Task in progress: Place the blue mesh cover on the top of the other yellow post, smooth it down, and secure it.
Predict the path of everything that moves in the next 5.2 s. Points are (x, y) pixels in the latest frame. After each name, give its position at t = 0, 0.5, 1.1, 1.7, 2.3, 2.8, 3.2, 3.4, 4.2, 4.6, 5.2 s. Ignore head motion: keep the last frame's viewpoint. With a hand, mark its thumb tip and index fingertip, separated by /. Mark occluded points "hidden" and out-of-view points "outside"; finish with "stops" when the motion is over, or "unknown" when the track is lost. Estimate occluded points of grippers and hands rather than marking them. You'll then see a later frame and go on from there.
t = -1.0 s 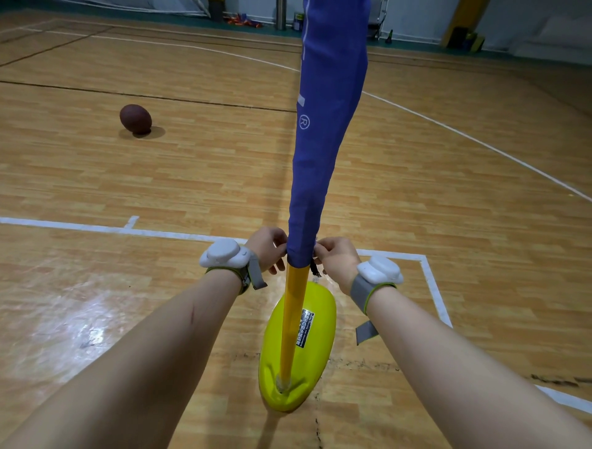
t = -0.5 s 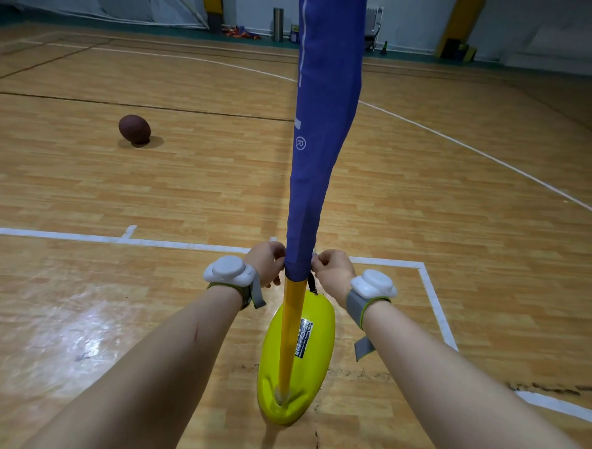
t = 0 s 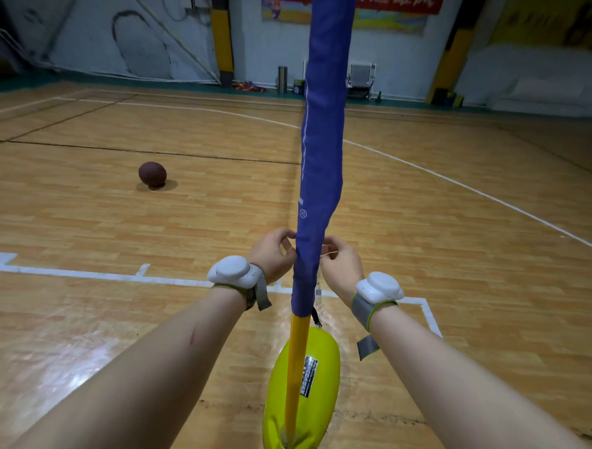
blue fabric net post sleeve: (323, 139) (324, 111) (328, 66) (332, 50) (331, 51) (329, 54) (330, 50) (330, 46) (322, 75) (317, 90) (314, 117)
left hand: (293, 244)/(298, 237) (307, 228)/(306, 228) (330, 129)/(316, 132) outside outside outside (342, 54)/(327, 63) (340, 89)/(324, 92) (332, 208)/(309, 190) (311, 219)/(301, 214) (308, 257)/(299, 257)
right hand: (325, 253)/(316, 239) (308, 236)/(314, 223) (357, 157)/(346, 139) outside outside outside (316, 26)/(341, 33) (312, 65)/(337, 69) (313, 181)/(320, 195) (318, 207)/(319, 210) (312, 256)/(313, 258)

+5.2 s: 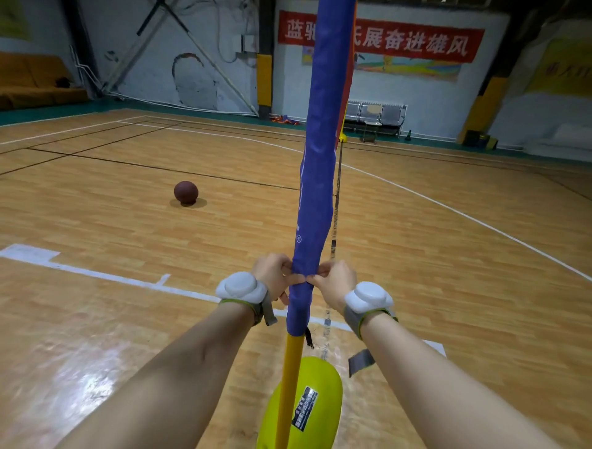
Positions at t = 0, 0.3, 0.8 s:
blue fabric net post sleeve: (320, 153) (320, 165) (319, 177)
left hand: (304, 277)/(296, 276) (298, 307)/(293, 308) (301, 323)/(297, 311)
right hand: (308, 276)/(309, 278) (303, 293)/(307, 289) (303, 314)/(304, 309)

